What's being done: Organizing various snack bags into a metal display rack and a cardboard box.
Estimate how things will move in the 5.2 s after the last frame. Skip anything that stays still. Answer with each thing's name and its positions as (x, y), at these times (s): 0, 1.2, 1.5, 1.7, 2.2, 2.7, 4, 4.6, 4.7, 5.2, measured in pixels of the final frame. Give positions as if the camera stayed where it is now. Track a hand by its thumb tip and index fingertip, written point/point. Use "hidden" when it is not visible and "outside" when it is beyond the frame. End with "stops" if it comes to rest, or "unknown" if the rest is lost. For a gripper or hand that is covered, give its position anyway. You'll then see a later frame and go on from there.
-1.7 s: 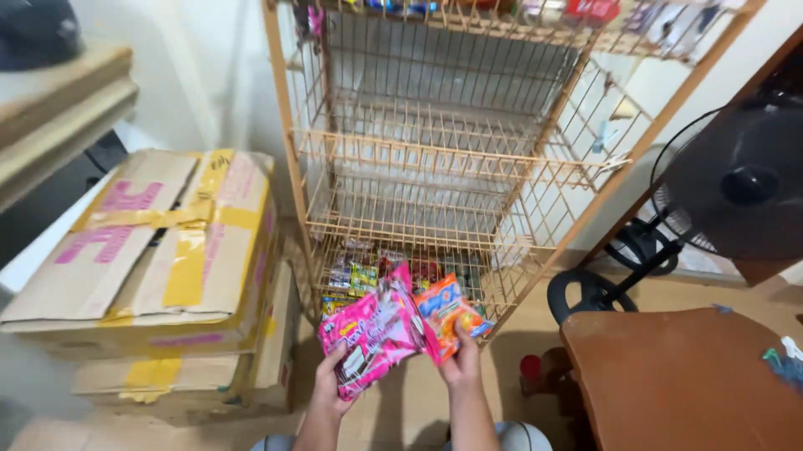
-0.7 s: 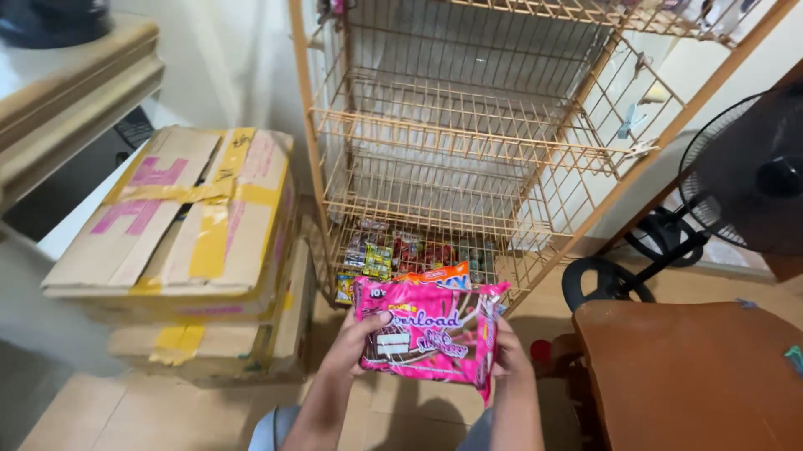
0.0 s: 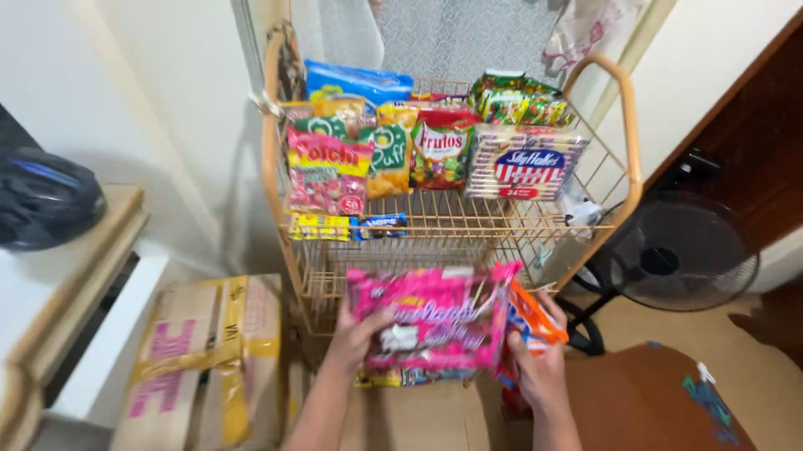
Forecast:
pink Overload snack pack: (429, 319) (549, 158) (596, 138) (596, 138) (539, 166) (546, 176) (529, 213) stops
orange Maxx candy bag: (533, 319) (613, 140) (486, 141) (448, 153) (438, 166) (446, 159) (441, 180) stops
small blue Hope pack: (380, 227) (380, 227) (380, 227) (380, 227) (380, 227) (380, 227) (392, 216) (379, 209) (377, 210) (389, 215)
left hand: (392, 314)/(381, 282) (524, 189)/(474, 140) (470, 165)/(439, 115) (437, 169)/(433, 148) (432, 174)/(415, 159) (438, 176)/(421, 152) (412, 200)/(398, 184) (365, 210)/(347, 191) (365, 211)/(349, 192) (388, 211)/(377, 198)
right hand: (515, 333)/(540, 297) (641, 132)/(656, 105) (512, 136)/(519, 100) (476, 154)/(488, 112) (505, 179)/(503, 141) (494, 190)/(504, 134) (421, 211)/(430, 171) (370, 208)/(381, 178) (372, 211)/(381, 182) (404, 213)/(407, 192)

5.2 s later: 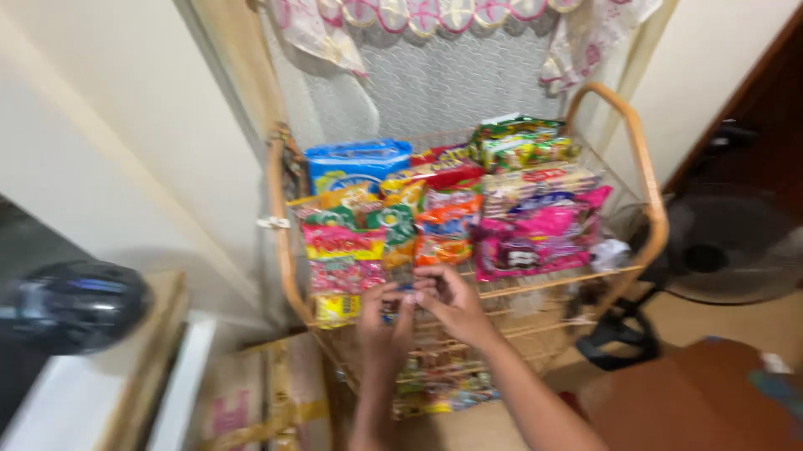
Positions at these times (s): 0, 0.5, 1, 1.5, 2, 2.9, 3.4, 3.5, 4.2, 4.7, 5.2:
small blue Hope pack: (404, 291) (402, 308) stops
cardboard box with yellow tape: (263, 401) (263, 401) (263, 401) (263, 401) (227, 447) (240, 438) (252, 442) (255, 440) (255, 435) (260, 431) (224, 450)
left hand: (404, 299)/(392, 289) (324, 388)/(316, 387) outside outside outside outside (265, 426)/(267, 417) (234, 427)/(231, 421) outside outside outside
right hand: (418, 296)/(418, 274) (365, 383)/(359, 368) (300, 439)/(294, 423) outside outside/(289, 420) outside/(288, 438) outside/(327, 423) outside/(334, 428) outside/(300, 443) outside/(314, 449) outside

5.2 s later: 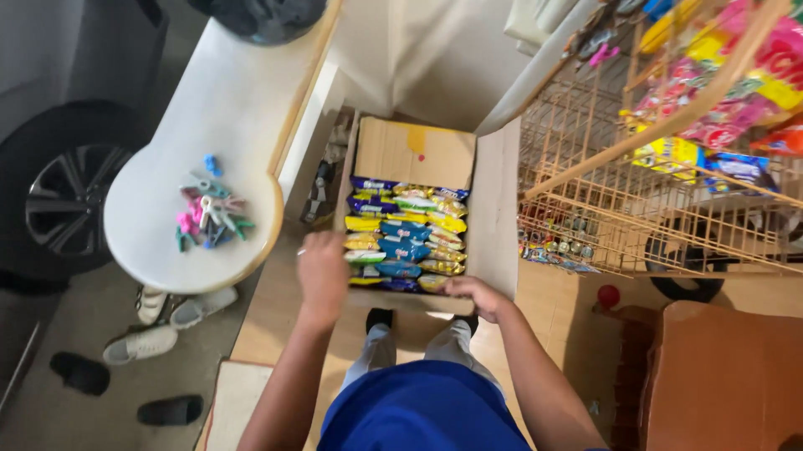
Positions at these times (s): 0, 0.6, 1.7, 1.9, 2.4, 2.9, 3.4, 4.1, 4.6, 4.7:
cardboard box with yellow tape: (412, 213) (418, 235) (409, 232) (422, 226) (420, 222) (423, 218) (428, 211) (425, 223) stops
left hand: (334, 247)/(341, 237) (363, 285)/(328, 258) (331, 282)/(326, 266) (353, 272)/(350, 256) (353, 275)/(341, 252) (348, 277)/(346, 254) (350, 270)/(344, 236) (356, 271)/(358, 252) stops
right hand: (454, 277)/(442, 283) (449, 274)/(455, 255) (455, 288)/(469, 263) (468, 277)/(468, 255) (456, 200)/(457, 207) (507, 136)/(510, 118) (415, 209)/(414, 195) (381, 251)/(376, 246) (386, 262)/(381, 258) (387, 259)/(380, 256)

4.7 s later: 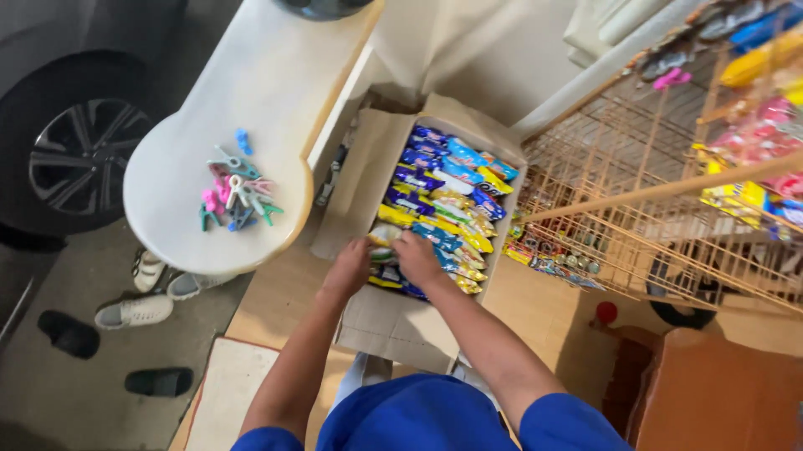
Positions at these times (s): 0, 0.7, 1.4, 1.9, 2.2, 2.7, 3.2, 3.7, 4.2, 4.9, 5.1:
Alibaba corn chips bag: (385, 276) (377, 271) (389, 268) (529, 257) (626, 295) outside outside outside outside outside outside
white and green Clover chips bag: (381, 252) (377, 251) (390, 232) (547, 222) (679, 259) outside outside outside outside outside outside
yellow Funky snack bag: (385, 234) (382, 231) (404, 218) (557, 202) (699, 248) outside outside outside outside outside outside
left hand: (370, 253)/(372, 242) (362, 278)/(364, 269) (377, 234)/(373, 229) (519, 212)/(511, 208) (637, 245)/(629, 210) outside outside outside outside outside outside
right hand: (399, 250)/(393, 246) (391, 248)/(392, 244) (406, 229)/(411, 215) (518, 289)/(586, 210) (633, 310)/(720, 249) outside outside outside outside outside outside

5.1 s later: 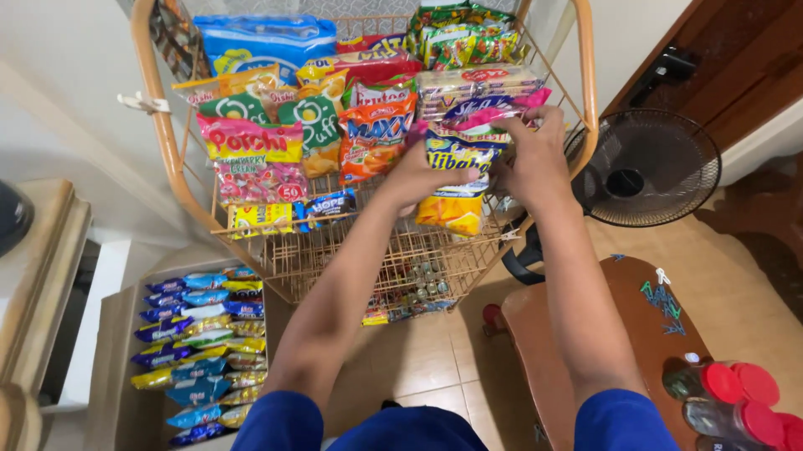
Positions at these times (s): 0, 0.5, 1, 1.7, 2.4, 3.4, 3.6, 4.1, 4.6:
Alibaba corn chips bag: (457, 182) (396, 147) (414, 165) (404, 154) (409, 168) stops
white and green Clover chips bag: (496, 140) (480, 151) (476, 150) (478, 152) (491, 147) stops
teal Fishda snack bag: (198, 368) (198, 368) (198, 368) (198, 368) (198, 368) (198, 368) (193, 379) (196, 384) (154, 363)
teal Fishda snack bag: (197, 391) (197, 391) (197, 391) (197, 391) hidden (188, 401) (188, 400) (180, 408) (128, 392)
left hand: (474, 176)/(467, 141) (416, 136)/(358, 107) (418, 169)/(401, 138) (403, 157)/(362, 127) (340, 270)/(316, 248) (189, 423)/(176, 406) (197, 417)/(181, 400) (197, 421)/(168, 399) (158, 406)/(118, 369)
right hand: (494, 168)/(497, 124) (485, 175)/(492, 129) (455, 160)/(486, 125) (456, 164)/(489, 125) (339, 270)/(343, 251) (208, 411)/(203, 368) (206, 412)/(195, 364) (205, 404)/(202, 381) (154, 392)/(153, 353)

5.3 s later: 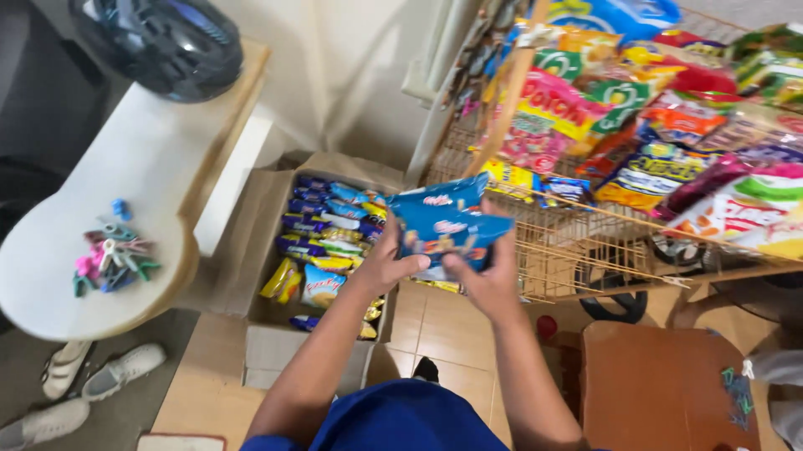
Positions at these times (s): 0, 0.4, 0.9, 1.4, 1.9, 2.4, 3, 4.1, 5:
teal Fishda snack bag: (437, 200) (577, 130) (583, 142) (588, 141) (593, 144) (590, 142) (630, 150) hidden hidden
teal Fishda snack bag: (452, 241) (688, 171) (691, 173) (708, 182) (711, 194) (727, 198) (727, 198) hidden hidden
light blue Funky snack bag: (322, 286) (322, 286) (322, 286) (322, 286) (322, 286) (322, 286) (322, 286) (299, 287) (291, 278)
dark blue snack bag: (307, 323) (307, 323) (307, 323) (307, 323) (307, 323) (307, 323) (307, 323) (307, 326) (274, 300)
left hand: (429, 261)/(409, 202) (565, 159)/(555, 122) (569, 142)/(568, 114) (636, 184)/(621, 155) (629, 196)/(617, 167) (566, 177)/(547, 125) (569, 192)/(563, 164) (291, 326)/(288, 312) (266, 307)/(259, 296)
right hand: (446, 257)/(485, 205) (652, 179)/(697, 150) (659, 180)/(687, 155) (661, 193)/(703, 193) (661, 204)/(702, 202) (667, 211)/(715, 207) (602, 216)/(632, 195) (319, 307)/(321, 288) (301, 288)/(307, 275)

